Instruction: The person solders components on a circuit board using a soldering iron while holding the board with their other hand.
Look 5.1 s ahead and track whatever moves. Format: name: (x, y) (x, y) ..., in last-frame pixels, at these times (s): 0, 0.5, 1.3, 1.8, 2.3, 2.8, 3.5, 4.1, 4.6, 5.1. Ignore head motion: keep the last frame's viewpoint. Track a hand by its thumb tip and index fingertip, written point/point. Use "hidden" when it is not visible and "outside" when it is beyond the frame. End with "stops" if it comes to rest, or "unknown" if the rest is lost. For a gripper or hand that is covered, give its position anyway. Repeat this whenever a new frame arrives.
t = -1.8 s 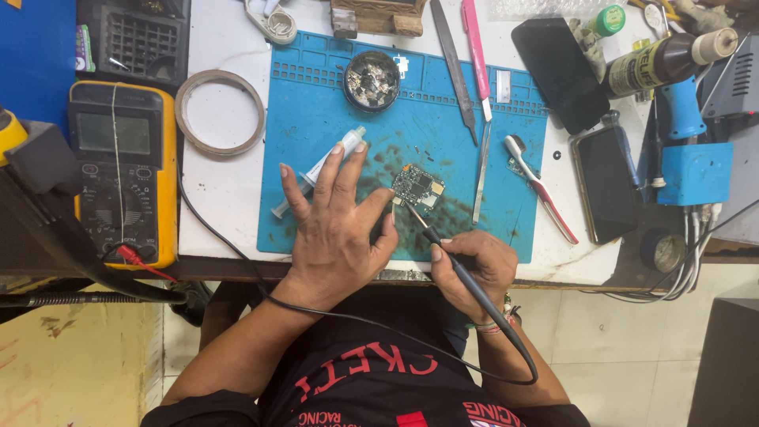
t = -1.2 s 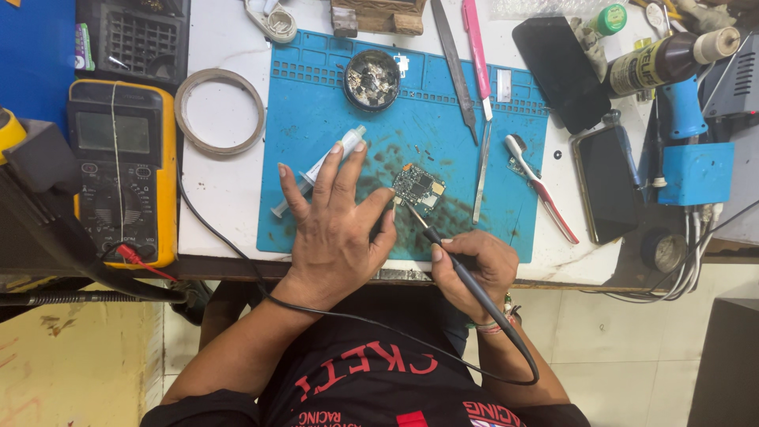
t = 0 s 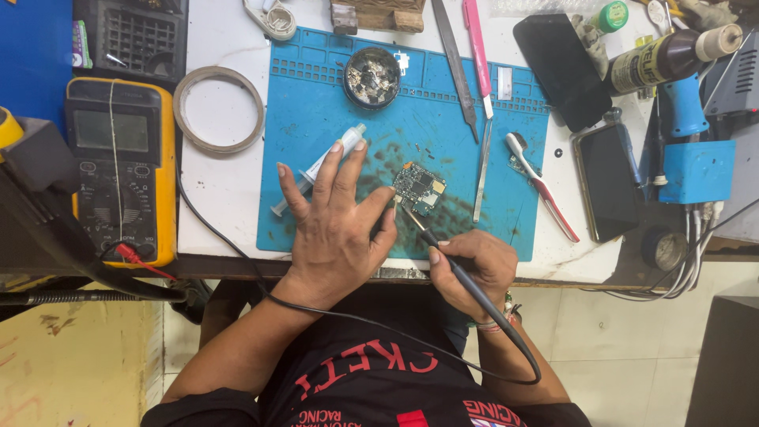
left hand: (394, 216)/(387, 195) (393, 216)/(388, 196) (393, 218)/(388, 196) (393, 218)/(388, 196) (397, 221)/(389, 210) (396, 220)/(387, 207) (395, 220)/(391, 201) stops

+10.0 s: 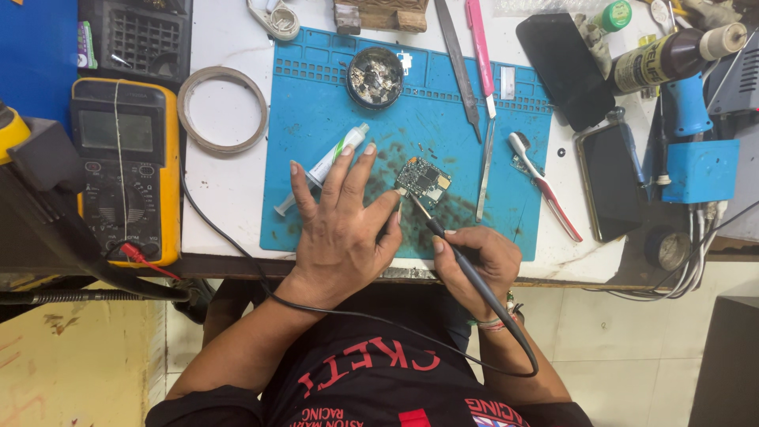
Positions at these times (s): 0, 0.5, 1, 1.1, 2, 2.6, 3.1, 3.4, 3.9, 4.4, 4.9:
soldering iron: (463, 262) (463, 263) (463, 262) (464, 262) (463, 264) (464, 262) (464, 262) (463, 263) (463, 263) (462, 266) (482, 248)
right hand: (440, 239)/(452, 238) (439, 239)/(451, 237) (438, 238)/(452, 237) (440, 238)/(453, 236) (438, 240)/(451, 238) (441, 239)/(453, 237) (441, 238)/(454, 237) (441, 240)/(453, 238) (440, 241)/(451, 237) (441, 243)/(453, 241) (462, 228)/(469, 219)

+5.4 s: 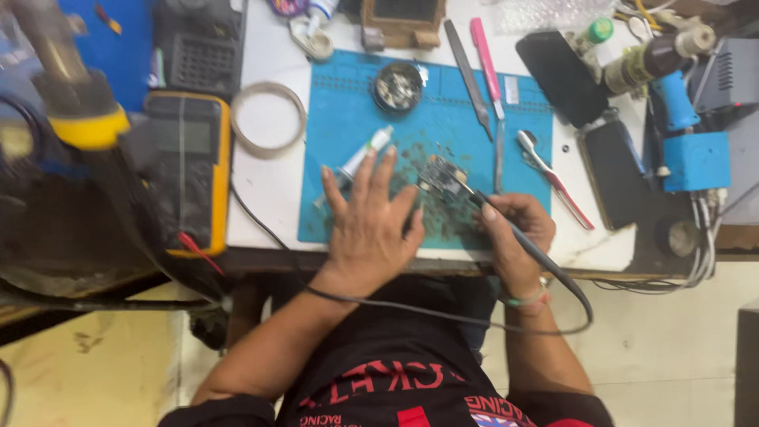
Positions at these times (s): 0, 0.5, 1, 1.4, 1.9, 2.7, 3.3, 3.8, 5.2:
soldering iron: (517, 234) (475, 270) (487, 256) (487, 260) (501, 268) (469, 277) stops
small green circuit board: (442, 177) (416, 185) (429, 188) (425, 190) (433, 196) (414, 208) stops
left hand: (418, 215)/(410, 189) (387, 234)/(378, 208) (402, 229)/(398, 196) (398, 240)/(394, 210) (407, 225)/(430, 170) (390, 239)/(383, 226) stops
right hand: (488, 209)/(492, 200) (448, 251)/(454, 240) (458, 233)/(466, 223) (458, 241)/(467, 233) (478, 245)/(485, 240) (445, 260)/(455, 256) stops

